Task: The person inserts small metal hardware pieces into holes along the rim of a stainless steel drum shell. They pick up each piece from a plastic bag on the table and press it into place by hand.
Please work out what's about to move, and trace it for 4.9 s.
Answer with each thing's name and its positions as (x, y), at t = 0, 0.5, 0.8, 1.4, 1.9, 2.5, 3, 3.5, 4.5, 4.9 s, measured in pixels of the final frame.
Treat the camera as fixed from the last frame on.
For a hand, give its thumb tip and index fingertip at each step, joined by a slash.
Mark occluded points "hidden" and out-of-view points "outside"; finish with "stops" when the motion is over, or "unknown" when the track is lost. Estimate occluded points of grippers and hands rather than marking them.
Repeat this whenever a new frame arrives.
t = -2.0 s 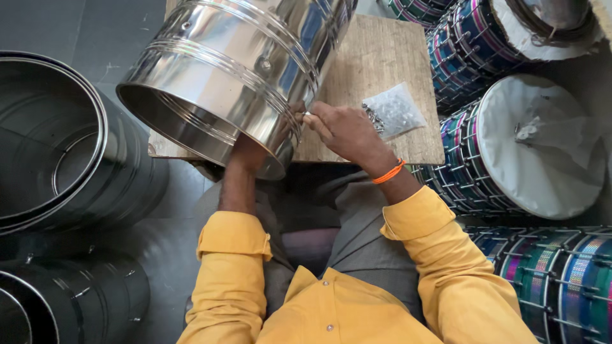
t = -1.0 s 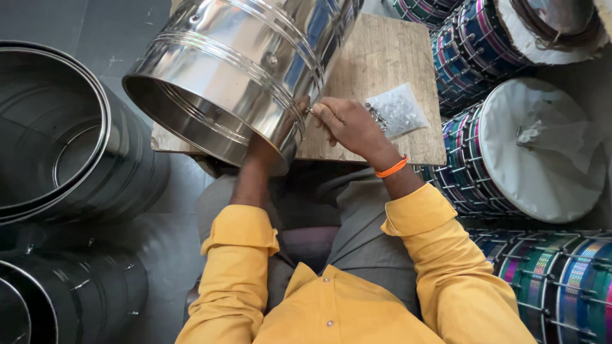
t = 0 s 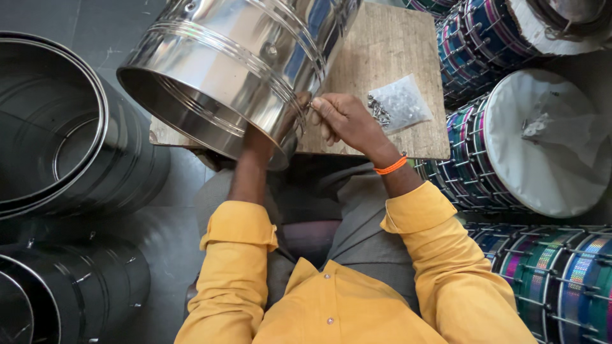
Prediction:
stainless steel drum shell: (241, 62) (243, 63) (244, 63) (245, 62) (246, 61) (246, 60) (248, 55) (244, 52) (241, 43) (241, 46)
small metal lug: (311, 104) (311, 104) (311, 104) (313, 105) (312, 104) (314, 104) (309, 104) (298, 102) (309, 116) (312, 119)
left hand: (302, 105)/(303, 99) (301, 112)/(308, 95) (303, 103)/(305, 101) (290, 106)/(301, 99) (296, 108)/(303, 94) (288, 102)/(299, 95) (286, 108)/(292, 91) (237, 73)/(227, 51) (302, 120)/(296, 113) (308, 129)/(305, 119)
right hand: (317, 101)/(319, 123) (316, 100)/(319, 121) (317, 98)/(319, 123) (316, 111)/(331, 112) (318, 104)/(323, 116) (313, 110)/(325, 106) (316, 105)/(323, 109) (312, 121)/(313, 98) unknown

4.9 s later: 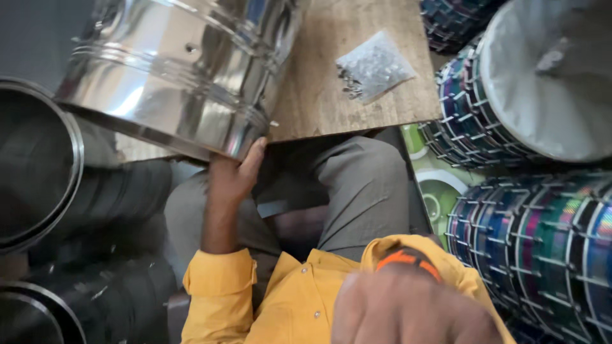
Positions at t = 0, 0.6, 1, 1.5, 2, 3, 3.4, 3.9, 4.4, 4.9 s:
stainless steel drum shell: (186, 62) (195, 68) (194, 68) (197, 71) (206, 77) (204, 68) stops
small metal lug: (274, 124) (288, 124) (287, 126) (284, 128) (283, 133) (286, 137) stops
small metal lug: hidden hidden hidden hidden hidden hidden (345, 98) (323, 154) stops
left hand: (264, 142)/(260, 131) (253, 167)/(247, 156) (252, 164)/(244, 157) (252, 168)/(243, 157) (255, 191)/(248, 178) (333, 173)/(336, 163) (326, 164)/(324, 148) (319, 162)/(321, 156) (318, 164)/(315, 160) (319, 164)/(316, 159)
right hand: (420, 337)/(419, 327) (370, 71)/(364, 69) (363, 85)/(354, 76) (354, 92)/(357, 83) (349, 97)/(356, 88) (357, 100)/(357, 90) (353, 113)/(346, 103) (326, 159)/(323, 150) (327, 162)/(321, 150) (329, 153)/(326, 147)

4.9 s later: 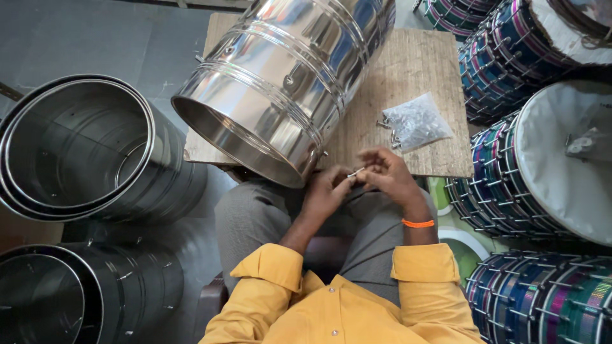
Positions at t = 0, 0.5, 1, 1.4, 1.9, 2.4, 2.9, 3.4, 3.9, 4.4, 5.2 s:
stainless steel drum shell: (286, 76) (286, 76) (286, 76) (286, 76) (286, 76) (273, 83) (275, 83) (281, 81) (286, 68) (283, 69) (281, 74)
small metal lug: (356, 173) (352, 176) (355, 175) (353, 171) (360, 130) (332, 124) (329, 125) (328, 128) (330, 129) (326, 129) (332, 131)
left hand: (353, 180)/(351, 175) (351, 179)/(351, 177) (352, 180)/(353, 180) (349, 176)/(350, 178) (300, 197)/(303, 194) (294, 131)/(291, 115) (304, 131)/(314, 118) (320, 136)/(323, 124) (323, 137)/(327, 124) (307, 129)/(319, 121) (313, 131)/(326, 122)
right hand: (363, 172)/(361, 166) (360, 175)/(359, 171) (361, 174)/(359, 169) (363, 172)/(362, 167) (369, 135)/(368, 126) (340, 126)/(343, 120) (337, 129)/(338, 120) (335, 131)/(335, 122) (337, 134)/(337, 123) (336, 131)/(339, 127) (333, 136)/(337, 124)

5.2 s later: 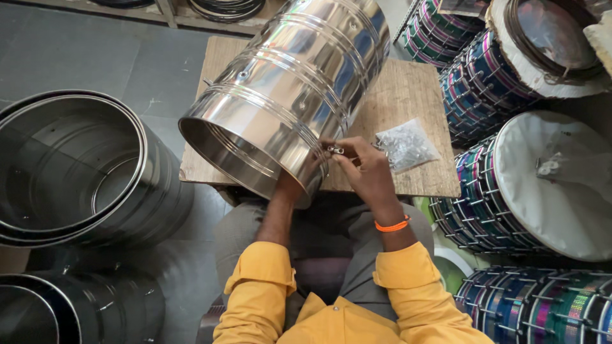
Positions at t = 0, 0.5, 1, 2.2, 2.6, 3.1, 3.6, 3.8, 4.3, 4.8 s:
left hand: (314, 149)/(326, 140) (302, 148)/(318, 141) (299, 149)/(311, 138) (303, 150)/(314, 139) (302, 147)/(315, 137) (317, 154)/(324, 140) (302, 147)/(313, 136) (300, 148)/(312, 138) (301, 148)/(314, 138) (310, 151)/(316, 138)
right hand: (338, 155)/(341, 143) (339, 156)/(343, 146) (337, 149)/(344, 152) (338, 149)/(346, 155) (340, 148)/(343, 158) (339, 147)/(344, 156) (342, 154)/(344, 146) (342, 154)/(345, 152) (339, 154)/(346, 155) (337, 152)/(345, 157)

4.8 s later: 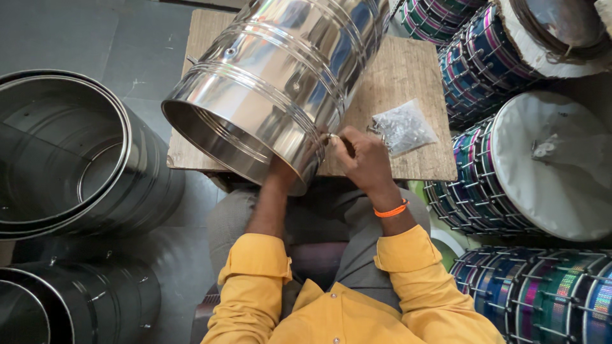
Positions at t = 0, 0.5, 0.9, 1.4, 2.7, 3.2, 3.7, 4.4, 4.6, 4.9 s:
left hand: (305, 138)/(312, 124) (308, 142)/(314, 125) (301, 137)/(313, 124) (309, 144)/(317, 126) (323, 134)/(325, 135) (323, 132)/(322, 138) (304, 135)/(315, 125) (321, 134)/(324, 130) (315, 136)/(319, 124) (309, 136)/(316, 127)
right hand: (335, 139)/(343, 145) (333, 140)/(342, 147) (334, 140)/(343, 147) (335, 140)/(344, 147) (336, 136)/(333, 152) (338, 134)/(331, 153) (335, 145)/(341, 132) (339, 130)/(340, 144) (336, 135)/(339, 144) (341, 130)/(333, 142)

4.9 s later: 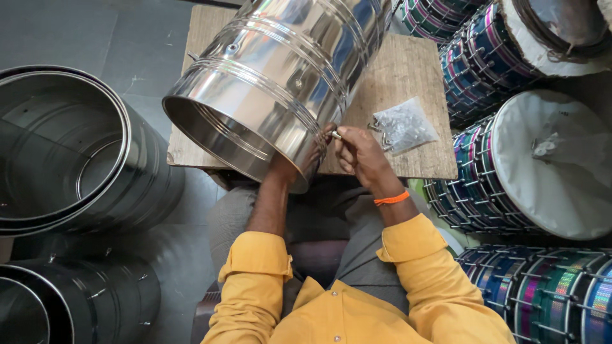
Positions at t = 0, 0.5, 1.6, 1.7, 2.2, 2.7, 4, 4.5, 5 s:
stainless steel drum shell: (280, 77) (281, 79) (280, 81) (280, 81) (281, 78) (277, 78) (295, 82) (285, 80) (307, 73)
small metal lug: (335, 135) (332, 134) (333, 135) (332, 136) (332, 132) (331, 130) (348, 149) (341, 146) (341, 157)
left hand: (310, 134)/(317, 125) (316, 134)/(321, 122) (303, 132)/(317, 124) (306, 130)/(319, 125) (319, 136)/(325, 124) (312, 132)/(316, 120) (335, 163)/(332, 149) (331, 189)/(309, 182) (305, 170)/(298, 165)
right hand: (343, 128)/(334, 140) (337, 132)/(340, 143) (334, 140)/(338, 133) (333, 139)/(339, 133) (335, 129)/(344, 136) (342, 125)/(337, 139) (391, 118)/(388, 115) (388, 110)/(382, 108) (387, 119)/(387, 116)

